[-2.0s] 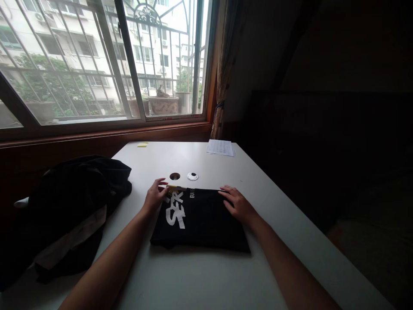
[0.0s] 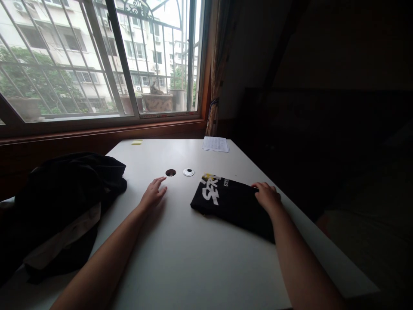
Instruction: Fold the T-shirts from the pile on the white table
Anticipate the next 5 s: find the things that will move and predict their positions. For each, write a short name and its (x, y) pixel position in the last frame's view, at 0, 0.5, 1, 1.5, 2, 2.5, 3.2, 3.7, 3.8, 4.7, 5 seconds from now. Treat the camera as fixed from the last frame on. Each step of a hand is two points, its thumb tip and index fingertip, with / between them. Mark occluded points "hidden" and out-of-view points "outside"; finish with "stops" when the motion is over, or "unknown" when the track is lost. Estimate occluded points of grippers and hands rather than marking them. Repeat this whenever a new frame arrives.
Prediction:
black T-shirt with white and yellow print: (236, 204) (246, 198) (262, 202) (262, 202) (264, 202) (264, 202) (264, 203) (244, 197) (232, 197) (223, 197) (224, 198)
left hand: (166, 187)/(167, 178) (167, 188)/(170, 181) (169, 192)/(172, 186) (169, 192)/(173, 186) (169, 192)/(172, 186) (169, 192)/(173, 186) (169, 193)/(173, 186) (175, 193)/(180, 188) (181, 199)/(186, 193) (183, 205)/(186, 209) (181, 210)/(187, 212)
right hand: (259, 194)/(252, 187) (210, 210)/(203, 197) (217, 194)/(216, 183) (222, 194)/(219, 185) (227, 192)/(224, 191) (225, 192)/(222, 187) (232, 190)/(230, 188) (217, 199)/(214, 199) (210, 205)/(206, 205) (205, 213)/(203, 215) (206, 215)/(203, 216)

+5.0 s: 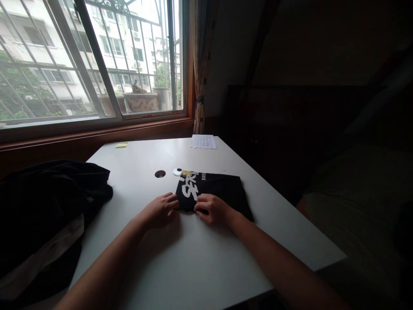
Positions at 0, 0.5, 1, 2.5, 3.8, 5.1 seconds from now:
black T-shirt with white and yellow print: (213, 194) (213, 193) (232, 191) (258, 187) stops
black Nike T-shirt: (46, 213) (46, 213) (46, 213) (46, 213) (46, 213) (162, 221)
left hand: (172, 210)/(179, 212) (166, 196)/(171, 198) (167, 196)/(172, 198) (168, 201)/(174, 202) (168, 201)/(175, 202) unknown
right hand: (197, 212)/(195, 214) (186, 221)/(179, 212) (196, 195)/(192, 186) (212, 184)/(216, 176) (199, 198)/(201, 185) (203, 199)/(197, 188)

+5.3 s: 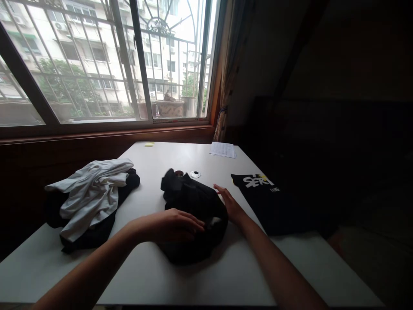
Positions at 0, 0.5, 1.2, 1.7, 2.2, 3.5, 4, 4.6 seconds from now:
black Nike T-shirt: (192, 214) (188, 232) (183, 235) (190, 230) (192, 234) (189, 212) (192, 217) (213, 221)
left hand: (191, 234)/(206, 225) (177, 211)/(179, 200) (153, 190)/(151, 188) (166, 198)/(164, 187) (174, 211)/(175, 199) (142, 188)/(142, 185) (159, 204)/(168, 195) (132, 192)/(140, 184)
right hand: (217, 202)/(214, 186) (216, 203)/(210, 197) (197, 217)/(192, 201) (219, 192)/(218, 187) (218, 194)/(215, 190) (226, 193)/(222, 185) (210, 210)/(207, 212) unknown

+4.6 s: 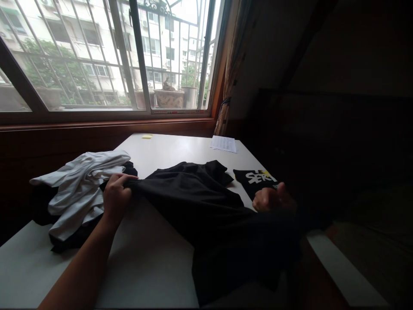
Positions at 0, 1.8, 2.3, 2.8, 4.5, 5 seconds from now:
black Nike T-shirt: (216, 220) (204, 199) (215, 192) (211, 209) (189, 239) (192, 230)
left hand: (129, 188)/(137, 178) (160, 196)/(158, 179) (128, 183)/(132, 170) (124, 123)/(125, 115) (110, 259)/(124, 239) (160, 185)/(161, 178)

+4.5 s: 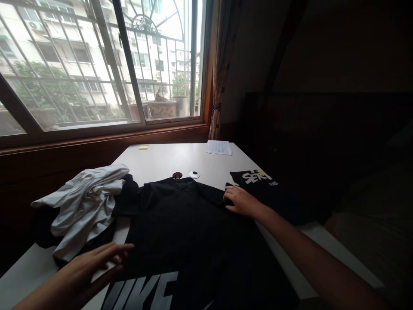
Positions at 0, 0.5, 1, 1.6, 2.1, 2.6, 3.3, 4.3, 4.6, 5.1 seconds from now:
black Nike T-shirt: (194, 245) (195, 236) (195, 233) (197, 230) (199, 230) (197, 227) (202, 231) (190, 235) (182, 236) (188, 236)
left hand: (118, 273)/(130, 252) (160, 195)/(160, 187) (164, 194)/(162, 188) (173, 187)/(171, 180) (181, 190)/(178, 182) (180, 183)/(175, 176) (151, 193)/(148, 183) (116, 178)/(118, 176) (161, 186)/(161, 179) (173, 188)/(167, 180)
right hand: (227, 207)/(225, 203) (237, 172)/(244, 173) (239, 189)/(234, 178) (254, 180)/(248, 175) (215, 190)/(214, 182) (208, 185)/(209, 175) (217, 188)/(218, 179) (204, 189)/(205, 179) (195, 188)/(197, 178) (230, 184)/(233, 181)

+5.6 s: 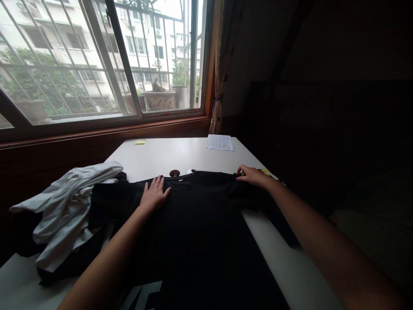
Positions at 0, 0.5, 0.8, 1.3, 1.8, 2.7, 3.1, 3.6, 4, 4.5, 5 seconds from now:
black Nike T-shirt: (186, 239) (185, 239) (184, 237) (185, 234) (184, 234) (176, 239) (166, 237) (162, 235) stops
right hand: (238, 179)/(236, 175) (246, 177)/(245, 173) (245, 179)/(243, 175) (244, 173)/(245, 170) (245, 174)/(244, 170) (239, 215)/(231, 214) (249, 214)/(239, 213) (246, 193)/(245, 191) (230, 195)/(233, 191) (232, 187)/(231, 186) (215, 201)/(213, 191)

